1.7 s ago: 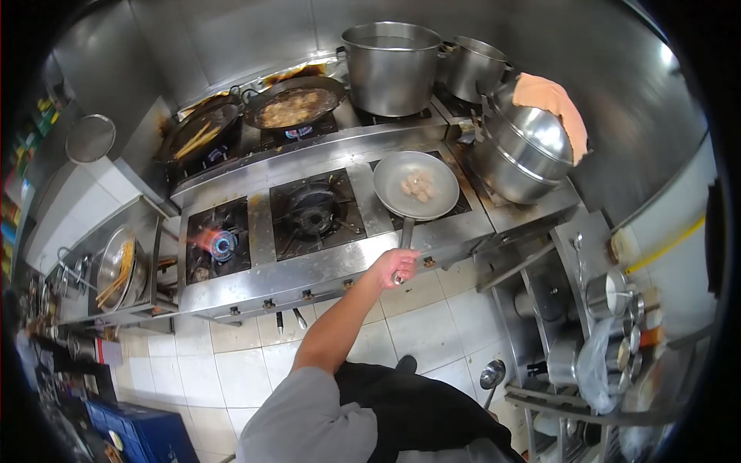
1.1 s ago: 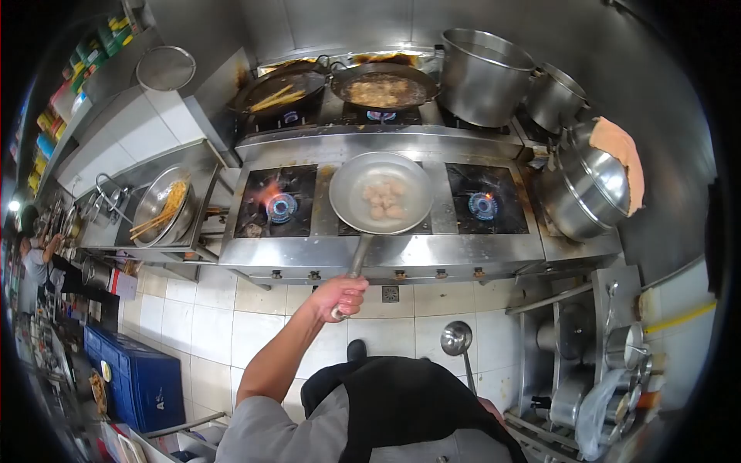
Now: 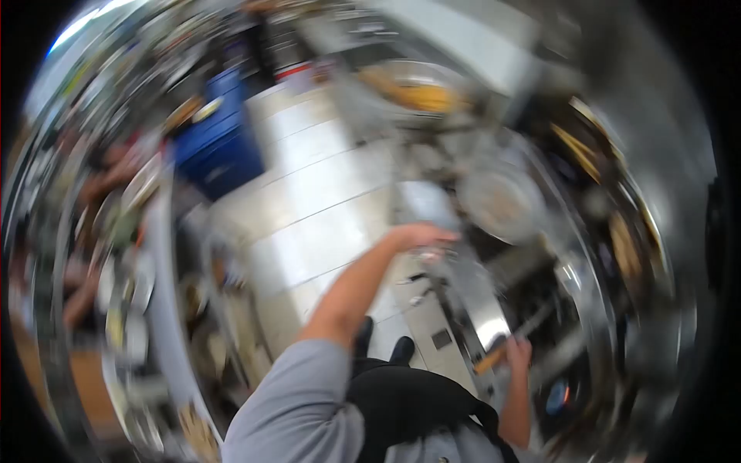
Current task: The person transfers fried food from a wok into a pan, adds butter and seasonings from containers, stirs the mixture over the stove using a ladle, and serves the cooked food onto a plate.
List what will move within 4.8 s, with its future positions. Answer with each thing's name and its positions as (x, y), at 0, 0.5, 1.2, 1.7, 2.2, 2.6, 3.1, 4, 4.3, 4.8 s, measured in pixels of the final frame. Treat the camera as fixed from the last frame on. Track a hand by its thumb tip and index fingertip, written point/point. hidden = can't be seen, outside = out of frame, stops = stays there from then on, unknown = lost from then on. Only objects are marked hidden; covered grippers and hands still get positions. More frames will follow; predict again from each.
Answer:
steel ladle with wooden handle: (523, 330) (530, 327) (538, 323) (538, 323) (538, 323) (538, 323) (538, 323) hidden hidden hidden
perforated steel colander bowl: (147, 429) (147, 429) (147, 429) (119, 432) (149, 437) hidden hidden (236, 455) (259, 457) outside
left hand: (453, 236)/(442, 246) (298, 382)/(297, 380) (165, 420)/(167, 417) (132, 451)/(135, 456) (147, 444)/(148, 438) (198, 378)/(201, 375) (181, 385)/(185, 380) outside outside outside
right hand: (509, 338)/(509, 346) (420, 294)/(423, 296) (411, 258)/(416, 260) (415, 272)/(418, 274) (409, 267)/(410, 270) (414, 239)/(416, 239) (347, 332)/(346, 333) (209, 460)/(205, 453) outside unknown

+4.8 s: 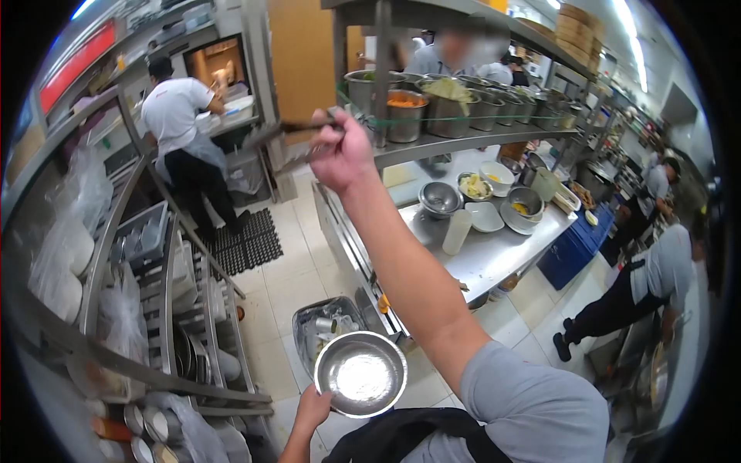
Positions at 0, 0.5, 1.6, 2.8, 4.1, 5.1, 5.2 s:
perforated steel colander bowl: (360, 374) (324, 364) (307, 322) (305, 322) (298, 332) (408, 309) (434, 314)
steel tongs: (295, 141) (422, 236) (401, 270) hidden (468, 244) (505, 385) (507, 392)
left hand: (329, 393)/(328, 392) (294, 390)/(296, 389) (271, 338)/(279, 348) (283, 346)/(288, 355) (286, 364)/(285, 355) (359, 332)/(363, 331) (383, 335)/(390, 331)
right hand: (337, 112)/(326, 113) (414, 243)/(422, 246) (342, 320)/(341, 321) (345, 331)/(348, 336) (485, 252)/(470, 242) (509, 382)/(481, 384) (515, 395)/(488, 393)

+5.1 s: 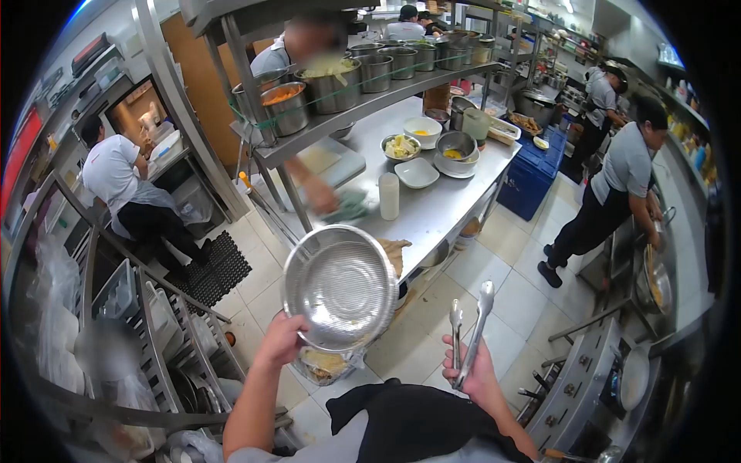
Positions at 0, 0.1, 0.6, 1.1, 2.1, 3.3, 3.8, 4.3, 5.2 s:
perforated steel colander bowl: (339, 287) (366, 285) (441, 281) (520, 322) (608, 445) (622, 462) (618, 462) outside (621, 454)
steel tongs: (470, 336) (474, 343) (462, 382) (561, 445) hidden hidden hidden hidden hidden
left hand: (304, 322)/(307, 319) (326, 318)/(332, 312) (403, 298)/(409, 303) (487, 324)/(488, 322) (609, 432)/(606, 430) (625, 448)/(621, 448) (621, 447)/(617, 448) (622, 453)/(616, 455) (624, 439)/(621, 438)
right hand: (476, 331)/(447, 340) (486, 343)/(458, 347) (467, 417)/(466, 397) (555, 445)/(541, 443) unknown

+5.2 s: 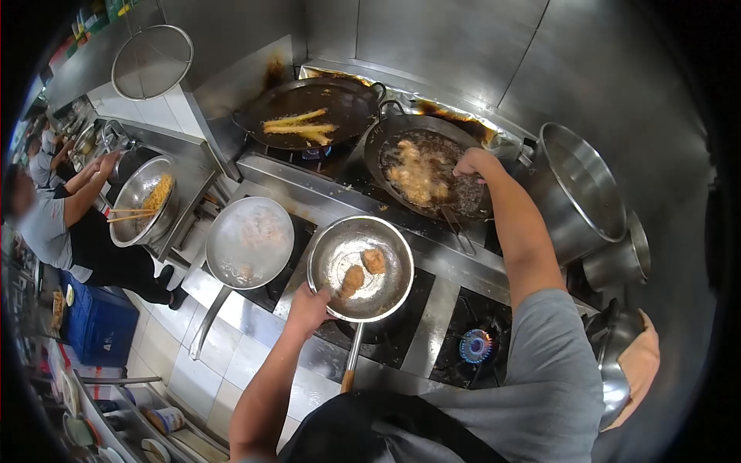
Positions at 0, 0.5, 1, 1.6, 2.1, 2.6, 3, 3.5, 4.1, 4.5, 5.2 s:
perforated steel colander bowl: (360, 269) (367, 266) (370, 249) (374, 252) (364, 262) (369, 250) (371, 252) (363, 262) (366, 254) stops
steel tongs: (456, 168) (442, 162) (446, 156) (442, 195) (429, 165) (455, 170) (434, 204) (454, 171) (455, 166) (466, 178) (468, 168)
left hand: (327, 289)/(329, 283) (332, 286)/(334, 281) (340, 269)/(343, 265) (343, 273)/(344, 271) (333, 284)/(332, 283) (341, 274)/(343, 267) (343, 277)/(345, 271) (337, 285)/(338, 280) (340, 278)/(339, 274) (346, 278)/(348, 272) (344, 278)/(346, 274)
right hand: (459, 174)/(468, 170) (456, 168)/(467, 162) (463, 173)/(471, 164) (456, 216)/(473, 212) (446, 171)/(449, 165) (468, 181)/(483, 170) (456, 220)/(471, 215) (471, 184)/(476, 172) (472, 176)/(476, 167) (487, 189)/(494, 180) (483, 185)/(494, 174)

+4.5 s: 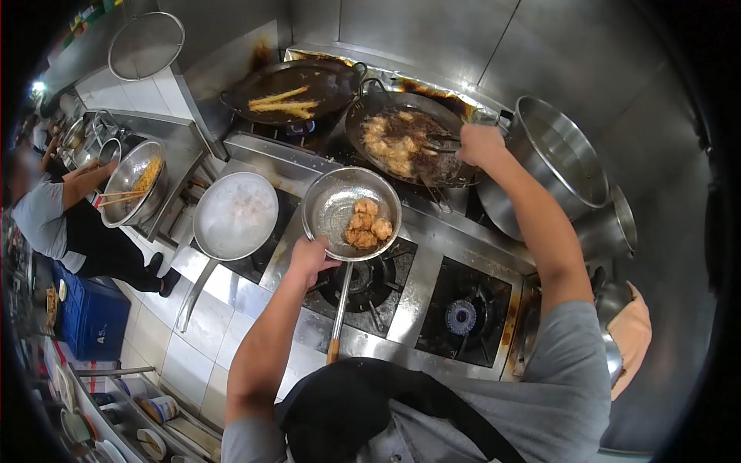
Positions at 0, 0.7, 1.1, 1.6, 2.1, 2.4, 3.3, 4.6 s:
perforated steel colander bowl: (352, 213) (349, 215) (350, 218) (337, 213) (339, 207) (346, 213) (348, 238) hidden
steel tongs: (442, 144) (444, 135) (414, 158) (436, 129) (441, 132) (432, 138) (423, 181) (248, 454)
left hand: (327, 241)/(330, 236) (326, 240)/(328, 238) (328, 241)/(331, 238) (315, 245)/(314, 243) (320, 237)/(320, 236) (323, 241)/(323, 240) (332, 253)/(336, 249) outside
right hand: (463, 153)/(469, 145) (459, 149)/(470, 140) (437, 168)/(451, 164) (451, 136)/(456, 130) (455, 137)/(457, 132) (450, 144)/(453, 138) (450, 197)/(459, 179) (263, 460)/(267, 448)

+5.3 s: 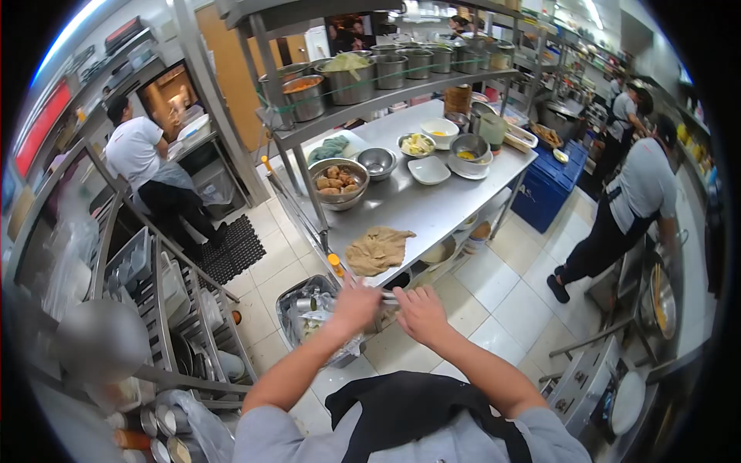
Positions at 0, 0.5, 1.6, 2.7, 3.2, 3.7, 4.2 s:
steel tongs: (388, 299) (248, 156) (262, 159) hidden hidden hidden hidden
dark frying pan with black handle: hidden hidden hidden hidden (546, 401) (548, 377) (526, 364)
left hand: (373, 304)/(374, 295) (243, 181)/(233, 180) (260, 195)/(252, 194) (402, 371)/(398, 371) (429, 376)/(425, 378) (448, 360)/(444, 361) (456, 370)/(453, 367)
right hand: (398, 316)/(401, 295) (464, 389)/(471, 385) (479, 385)/(483, 388) (535, 380)/(528, 387) (536, 382)/(533, 384) (505, 377)/(502, 379) (466, 436)/(463, 440)

